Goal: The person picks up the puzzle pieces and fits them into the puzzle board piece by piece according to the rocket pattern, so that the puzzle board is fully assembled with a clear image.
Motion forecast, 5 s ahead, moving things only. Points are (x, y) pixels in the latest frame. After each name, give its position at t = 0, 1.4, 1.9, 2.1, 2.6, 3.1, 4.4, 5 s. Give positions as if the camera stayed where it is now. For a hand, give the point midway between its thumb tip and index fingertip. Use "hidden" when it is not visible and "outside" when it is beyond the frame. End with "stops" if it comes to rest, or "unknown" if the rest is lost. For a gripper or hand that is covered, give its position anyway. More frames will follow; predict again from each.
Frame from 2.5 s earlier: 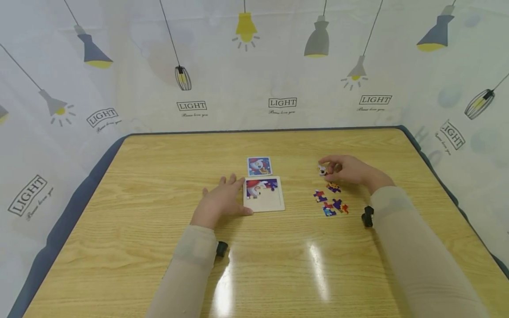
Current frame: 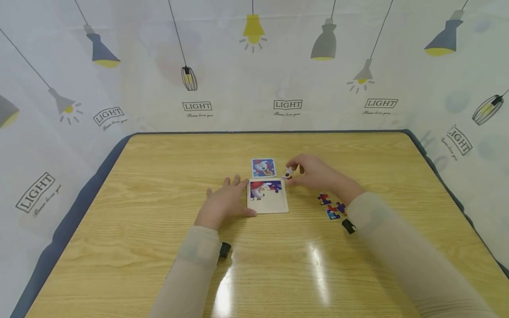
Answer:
white puzzle piece with rocket window: (289, 173) (267, 192) stops
right hand: (285, 173) (265, 193) (265, 194) (264, 193) (265, 194) (265, 194) (327, 176) (333, 194)

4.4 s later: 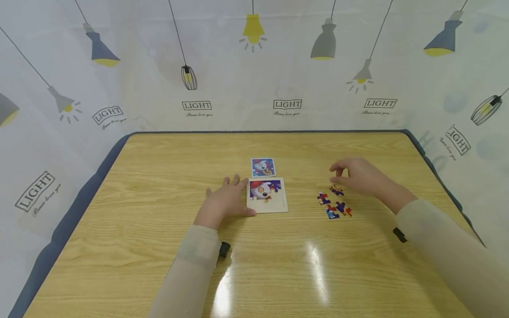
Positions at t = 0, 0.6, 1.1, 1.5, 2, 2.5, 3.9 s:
red and dark blue puzzle piece: (324, 199) (324, 199) (324, 199) (324, 199) (324, 199) (323, 198) (310, 189)
right hand: (326, 176) (332, 194) (338, 202) (334, 193) (330, 188) (321, 193) (310, 189)

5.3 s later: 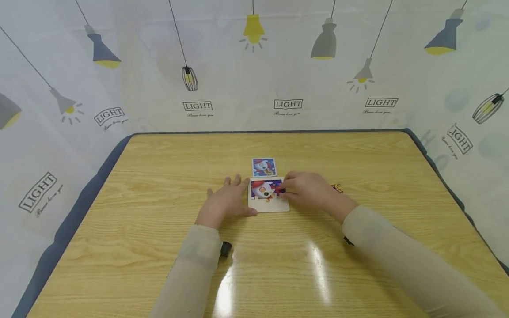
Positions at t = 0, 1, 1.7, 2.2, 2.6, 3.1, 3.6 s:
right hand: (278, 193) (276, 196) (292, 180) (314, 175) (322, 192) (326, 204) (326, 208)

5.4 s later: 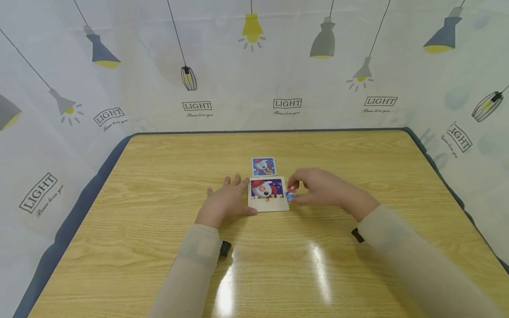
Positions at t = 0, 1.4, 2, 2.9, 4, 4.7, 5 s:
light blue and red puzzle piece: (291, 193) (255, 201) stops
purple puzzle piece with orange flame: (346, 206) (346, 206) (346, 206) (346, 206) (346, 206) (345, 205) (335, 205)
right hand: (289, 193) (255, 203) (255, 202) (261, 199) (341, 191) (340, 205) (330, 203)

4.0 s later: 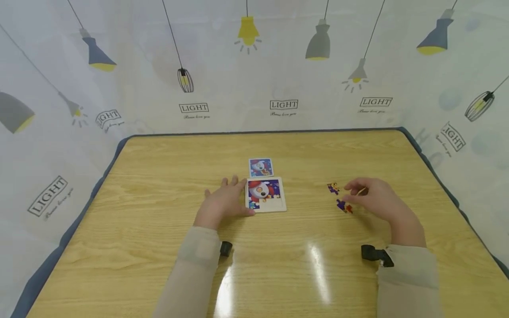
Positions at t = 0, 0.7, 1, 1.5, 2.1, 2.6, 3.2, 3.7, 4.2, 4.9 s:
purple puzzle piece with orange flame: (344, 206) (342, 205) (331, 205) (324, 206) (303, 198) (272, 198) (266, 202) stops
right hand: (338, 191) (337, 205) (327, 203) (324, 206) (304, 200) (275, 197) (268, 202) stops

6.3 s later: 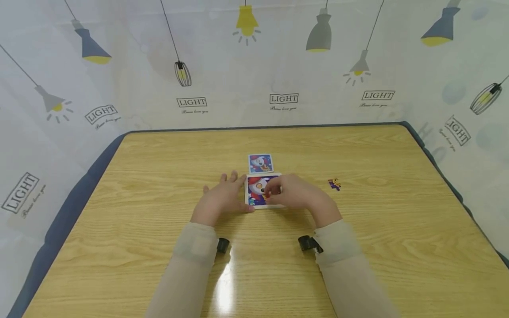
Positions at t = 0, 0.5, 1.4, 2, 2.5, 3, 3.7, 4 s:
purple and yellow puzzle piece: (334, 184) (334, 184) (334, 184) (328, 191) (297, 185) (279, 195) (276, 198) (275, 198)
right hand: (268, 194) (320, 175) (329, 184) (323, 190) (295, 187) (279, 193) (275, 197) (275, 197)

